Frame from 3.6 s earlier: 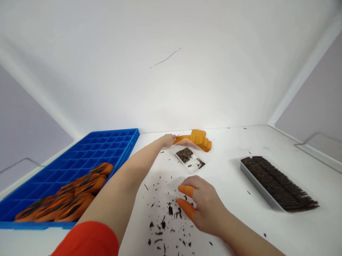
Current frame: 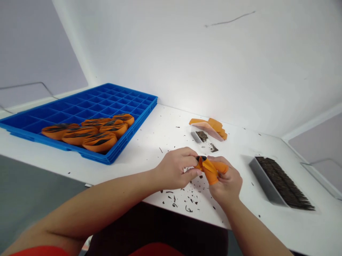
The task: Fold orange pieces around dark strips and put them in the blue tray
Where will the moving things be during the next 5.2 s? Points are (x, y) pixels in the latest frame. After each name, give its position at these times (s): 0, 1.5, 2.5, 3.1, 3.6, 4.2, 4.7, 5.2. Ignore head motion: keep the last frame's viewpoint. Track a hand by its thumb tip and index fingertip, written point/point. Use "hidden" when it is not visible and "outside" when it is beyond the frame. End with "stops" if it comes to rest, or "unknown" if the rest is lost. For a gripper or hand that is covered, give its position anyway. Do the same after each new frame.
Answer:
orange paper piece: (206, 166) (190, 155) (192, 155) (191, 154) (191, 153) (187, 155) (188, 153) (188, 152)
dark brown strip: hidden (201, 134) (197, 148) (195, 148) (197, 147) (194, 147) (190, 144) hidden
left hand: (201, 173)/(199, 172) (178, 157)/(182, 156) (181, 157)/(184, 156) (186, 155)/(190, 153) (178, 155)/(187, 151) (179, 150)/(185, 139) (180, 150)/(186, 144) (179, 148)/(181, 148)
right hand: (204, 167)/(203, 163) (204, 137)/(206, 138) (206, 151)/(201, 147) (205, 147)/(200, 147) (205, 145)/(199, 143) (200, 148)/(195, 148) (198, 149)/(192, 142) (191, 146)/(189, 150)

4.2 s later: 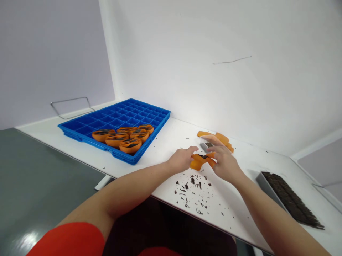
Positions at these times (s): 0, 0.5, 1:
left hand: (191, 158)/(196, 149) (192, 157)/(197, 152) (191, 155)/(193, 156)
right hand: (209, 157)/(205, 157) (207, 158)/(202, 152) (202, 154)/(200, 158)

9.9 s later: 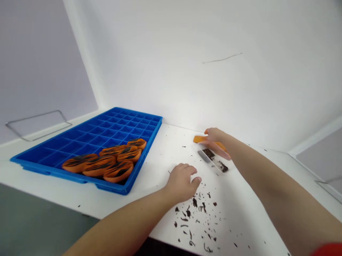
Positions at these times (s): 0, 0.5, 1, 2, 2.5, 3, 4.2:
orange paper piece: hidden hidden (196, 136) (200, 132) (205, 126) (214, 174) (209, 191)
left hand: (199, 178)/(198, 175) (200, 179)/(198, 175) (202, 181)/(199, 176) (202, 181)/(199, 177) (200, 179)/(197, 174) (205, 179)/(204, 168) (205, 184)/(208, 173)

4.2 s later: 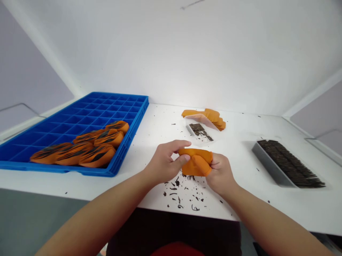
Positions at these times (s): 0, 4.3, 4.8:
orange paper piece: (192, 162) (184, 152) (185, 152)
left hand: (188, 156)/(191, 145) (168, 158)/(175, 155) (169, 158)/(175, 155)

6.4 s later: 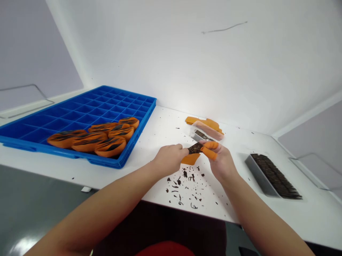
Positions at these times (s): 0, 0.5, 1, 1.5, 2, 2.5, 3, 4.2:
left hand: (177, 157)/(183, 156) (179, 157)/(186, 156) (179, 155)/(187, 153) (180, 154)/(188, 144) (182, 154)/(189, 146) (182, 152)/(188, 149) (181, 147)/(184, 143) (183, 150)/(188, 143)
right hand: (202, 147)/(204, 146) (202, 148)/(204, 148) (203, 150)/(205, 149) (199, 153)/(201, 153) (194, 152)/(197, 151) (195, 151)/(197, 151) (192, 151)/(195, 153) (196, 152)/(193, 154)

